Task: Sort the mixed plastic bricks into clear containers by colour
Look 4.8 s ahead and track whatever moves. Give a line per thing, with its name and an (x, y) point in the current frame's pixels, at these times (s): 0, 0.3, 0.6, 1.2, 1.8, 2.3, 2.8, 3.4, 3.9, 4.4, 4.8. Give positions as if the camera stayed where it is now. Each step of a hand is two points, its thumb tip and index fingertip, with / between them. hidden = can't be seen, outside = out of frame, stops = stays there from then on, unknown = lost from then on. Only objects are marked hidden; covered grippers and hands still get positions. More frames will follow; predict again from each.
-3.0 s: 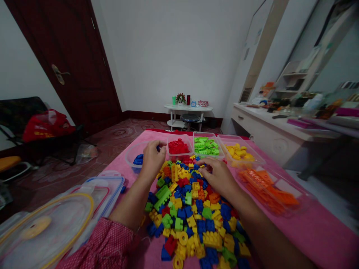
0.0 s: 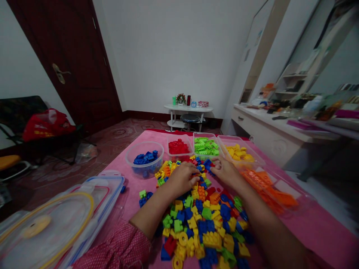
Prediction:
pile of mixed plastic bricks: (199, 217) (199, 217) (199, 217) (199, 217) (199, 217) (196, 205) (196, 221) (201, 215) (190, 215) (191, 211) (191, 211)
handful of blue bricks: (208, 164) (209, 168) (211, 169) (209, 168) (161, 144) hidden hidden hidden hidden hidden hidden
left hand: (199, 179)/(201, 174) (198, 180)/(200, 180) (197, 179)/(201, 179) (200, 172)/(202, 165) (168, 148)/(167, 142) (162, 144)/(161, 140) (182, 156)/(186, 153) (186, 162)/(190, 160) (185, 162)/(189, 161) (185, 162)/(186, 162) (184, 191)/(185, 183)

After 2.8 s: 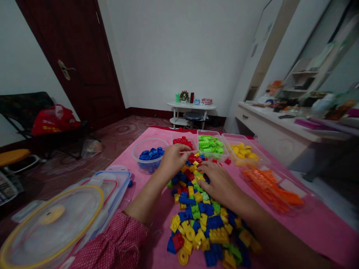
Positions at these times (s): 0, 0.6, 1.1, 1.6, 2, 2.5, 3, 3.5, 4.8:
pile of mixed plastic bricks: (202, 215) (206, 210) (195, 210) (196, 206) stops
green brick: hidden hidden hidden (218, 171) (217, 171) (219, 158) (203, 167) hidden hidden
left hand: (188, 153)/(191, 151) (192, 159)/(195, 157) (191, 159)/(194, 158) (190, 158)/(192, 159) (190, 187)/(191, 179) (195, 180)/(194, 176) (204, 161)/(199, 154) (196, 157)/(196, 160) (194, 165)/(192, 163)
right hand: (201, 179)/(199, 171) (236, 248)/(245, 208) (193, 182)/(194, 168) (220, 158)/(215, 157) (221, 175)/(211, 164) (220, 160)/(221, 161) (198, 171)/(196, 164) unknown

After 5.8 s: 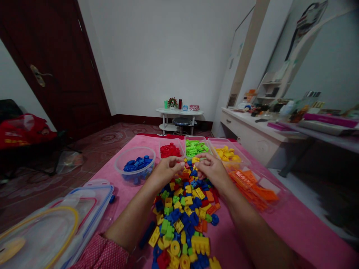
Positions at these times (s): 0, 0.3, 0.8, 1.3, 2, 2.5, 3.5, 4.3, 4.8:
yellow brick: (196, 160) (225, 150) hidden hidden hidden hidden hidden hidden hidden
left hand: (188, 164)/(186, 164) (188, 166)/(186, 167) (187, 167)/(187, 168) (189, 169)/(188, 169) (188, 168)/(187, 169) (188, 168)/(186, 170) (176, 165)/(177, 164) (169, 161)/(170, 162) (171, 172)/(173, 170)
right hand: (195, 164)/(196, 159) (222, 150)/(225, 146) (217, 167)/(211, 164) (216, 174)/(213, 175) (217, 164)/(214, 161) (206, 171)/(207, 165) (216, 173)/(215, 168) (176, 210)/(168, 206) (190, 180)/(185, 168)

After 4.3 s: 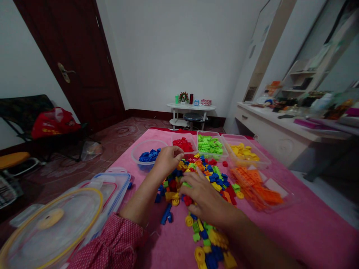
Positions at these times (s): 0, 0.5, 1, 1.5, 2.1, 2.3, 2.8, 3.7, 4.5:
handful of red bricks: hidden (210, 173) hidden hidden (198, 173) (198, 166) (201, 162) hidden (200, 167)
left hand: (183, 155)/(184, 156) (184, 165)/(187, 164) (183, 170)/(186, 172) (185, 174)/(187, 172) (193, 160)/(192, 163) (199, 162)/(198, 165) (193, 168)/(195, 163) (172, 192)/(174, 183) (202, 171)/(200, 168)
right hand: (190, 203)/(182, 197) (204, 175)/(199, 163) (210, 172)/(206, 173) (180, 217)/(180, 204) (198, 177)/(197, 172) (198, 175)/(197, 159) (199, 164)/(200, 162) (222, 179)/(219, 180) (215, 174)/(217, 174)

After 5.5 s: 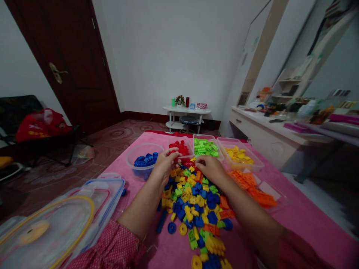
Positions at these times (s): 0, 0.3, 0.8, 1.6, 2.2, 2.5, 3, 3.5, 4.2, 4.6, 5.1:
handful of red bricks: (190, 164) (189, 163) (191, 163) (178, 148) hidden hidden hidden hidden hidden hidden hidden
left hand: (180, 153)/(178, 149) (181, 155)/(181, 151) (186, 148)/(196, 157) (152, 136)/(151, 131) (154, 137)/(155, 132) (169, 144)/(171, 141) (177, 169)/(177, 166) (175, 172)/(177, 171) (186, 215)/(191, 204) (181, 189)/(188, 184) (188, 158)/(196, 159)
right hand: (198, 164)/(196, 166) (197, 170)/(195, 170) (192, 168)/(190, 159) (182, 147)/(184, 141) unknown

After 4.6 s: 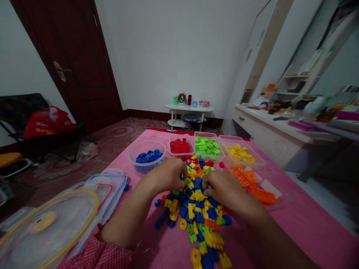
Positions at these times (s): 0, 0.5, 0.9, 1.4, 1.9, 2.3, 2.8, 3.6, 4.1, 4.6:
blue brick: hidden hidden hidden hidden (196, 180) (192, 166) (163, 146) hidden hidden hidden
long flat blue brick: (162, 218) (162, 218) (162, 218) (162, 218) (162, 218) (162, 218) (162, 218) (162, 215) (191, 178) (190, 176)
left hand: (182, 185)/(189, 181) (189, 154)/(197, 156) (196, 157)/(195, 154) (169, 152)/(169, 143) (190, 159)/(192, 157) (206, 169)/(205, 170) (172, 147)/(172, 141) (177, 149)/(179, 145) (190, 157)/(188, 162) (134, 189)/(134, 188)
right hand: (209, 190)/(207, 189) (205, 165)/(201, 164) (205, 164)/(200, 163) (208, 167)/(202, 167) (200, 183)/(195, 175) (200, 172)/(195, 167) (195, 172)/(190, 171) (163, 223)/(161, 227) (191, 184)/(186, 179) (190, 181)/(185, 175)

